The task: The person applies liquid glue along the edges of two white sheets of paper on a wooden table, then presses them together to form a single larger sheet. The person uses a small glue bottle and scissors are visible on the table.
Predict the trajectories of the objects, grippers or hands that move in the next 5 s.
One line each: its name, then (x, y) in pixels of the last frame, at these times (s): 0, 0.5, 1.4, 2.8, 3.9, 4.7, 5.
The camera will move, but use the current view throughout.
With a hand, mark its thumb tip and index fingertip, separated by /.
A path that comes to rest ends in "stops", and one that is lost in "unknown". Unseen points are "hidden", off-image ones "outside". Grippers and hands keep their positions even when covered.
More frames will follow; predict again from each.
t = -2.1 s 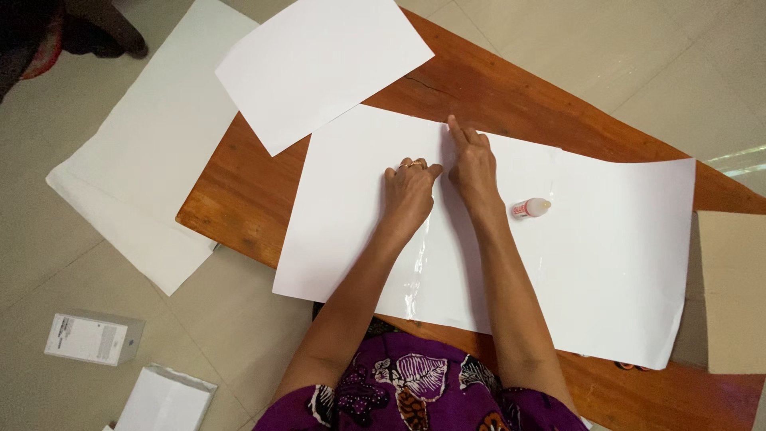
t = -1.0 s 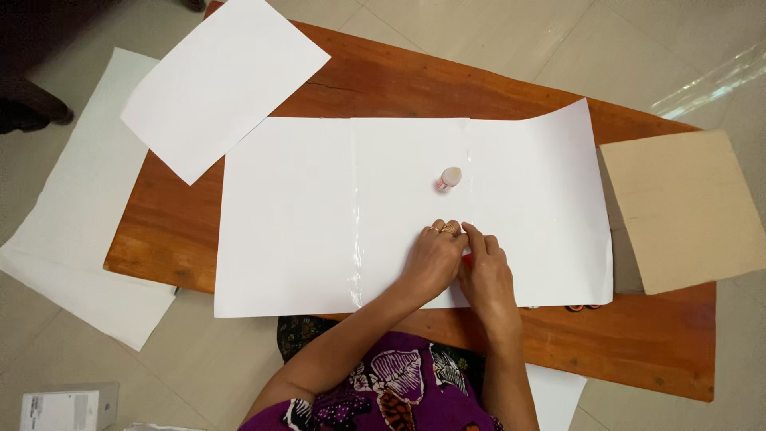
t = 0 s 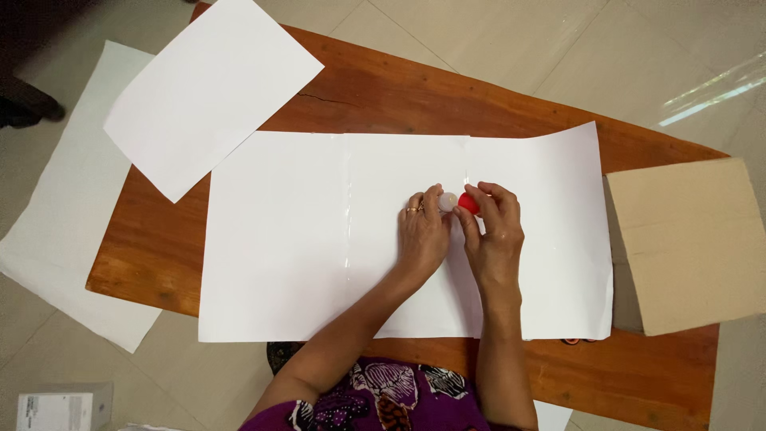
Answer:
small clear glue bottle: (446, 204) (458, 221) (482, 256) (644, 344) (649, 360) stops
red bottle cap: (469, 202) (453, 208) (509, 262) (671, 367) (592, 338) (597, 353) (597, 353)
left hand: (450, 214)/(438, 186) (444, 226)/(443, 209) (484, 262)/(478, 247) (594, 352)/(618, 328) (532, 312)/(540, 289) (528, 312)/(546, 279) (528, 312)/(544, 278)
right hand: (459, 207)/(468, 186) (446, 216)/(463, 172) (486, 256)/(503, 235) (628, 344)/(672, 351) (554, 325)/(603, 319) (521, 323)/(535, 309) (543, 321)/(560, 310)

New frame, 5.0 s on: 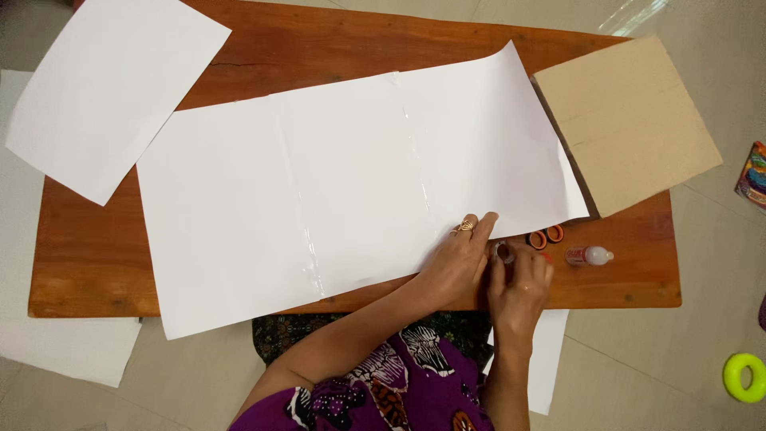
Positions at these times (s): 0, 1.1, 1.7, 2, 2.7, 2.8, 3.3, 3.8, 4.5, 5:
small roll of clear tape: (503, 251) hidden (491, 238) (403, 185) (375, 159) (377, 159) (380, 154) (380, 154) (384, 155) (373, 155)
left hand: (482, 251)/(490, 214) (497, 281)/(504, 264) (483, 236)/(486, 224) (410, 189)/(406, 166) (382, 164)/(372, 141) (383, 162)/(373, 140) (380, 151)/(387, 160) (381, 156)/(387, 160) (383, 163)/(388, 156) (375, 157)/(379, 166)
right hand: (499, 256)/(512, 242) (496, 271)/(506, 259) (484, 248)/(496, 216) (408, 199)/(416, 160) (389, 153)/(382, 146) (387, 156)/(382, 147) (387, 153)/(380, 148) (382, 153)/(376, 143) (384, 152)/(378, 143) (374, 157)/(370, 145)

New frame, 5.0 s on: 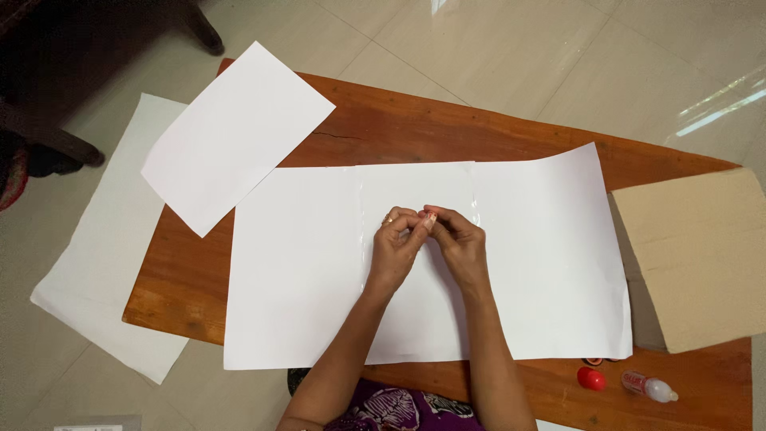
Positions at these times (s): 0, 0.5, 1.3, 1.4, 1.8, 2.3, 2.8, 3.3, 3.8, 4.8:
small roll of clear tape: (427, 219) (424, 224) (411, 227) (414, 228) (424, 229) (428, 230) (427, 231) (424, 233) (417, 226) (419, 226)
left hand: (429, 222)/(431, 230) (425, 223)/(427, 235) (409, 224)/(418, 204) (414, 224)/(427, 204) (417, 225)/(428, 205) (423, 227)/(434, 208) (423, 227)/(432, 208) (422, 227)/(430, 209) (417, 223)/(420, 205) (413, 225)/(423, 204)
right hand: (429, 221)/(426, 209) (427, 223)/(423, 213) (417, 232)/(413, 228) (419, 232)/(415, 230) (427, 233)/(421, 234) (433, 235)/(425, 236) (430, 236)/(423, 238) (425, 236)/(420, 236) stops

